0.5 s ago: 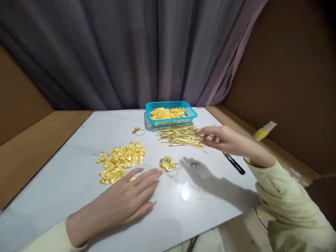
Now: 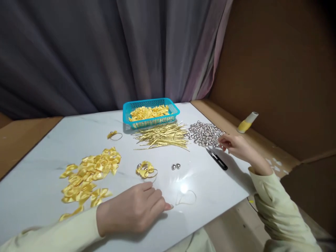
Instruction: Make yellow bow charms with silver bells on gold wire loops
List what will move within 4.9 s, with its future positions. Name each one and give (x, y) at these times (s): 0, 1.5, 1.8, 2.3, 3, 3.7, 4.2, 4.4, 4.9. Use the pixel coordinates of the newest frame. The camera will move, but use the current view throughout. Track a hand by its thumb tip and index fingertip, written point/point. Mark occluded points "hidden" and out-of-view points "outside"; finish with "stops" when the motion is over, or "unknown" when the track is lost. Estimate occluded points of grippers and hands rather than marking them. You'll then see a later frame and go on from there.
thin gold wire loop: (187, 197) (194, 184) (189, 181) (184, 187) (189, 180) (184, 190) (185, 184) (187, 178) (190, 178)
left hand: (167, 205)/(155, 213) (202, 192)/(215, 188) (200, 209)/(198, 178) (186, 204)/(183, 217) (188, 187)/(183, 196) (192, 192)/(185, 201) (189, 183)/(196, 189) (187, 179)/(194, 178) (191, 181)/(193, 189)
right hand: (223, 144)/(221, 147) (200, 183)/(204, 177) (194, 182)/(202, 174) (195, 173)/(198, 162) (198, 172)/(201, 164) (191, 187)/(186, 194) (193, 182)/(191, 190) (197, 178)/(194, 186) (200, 173)/(197, 179)

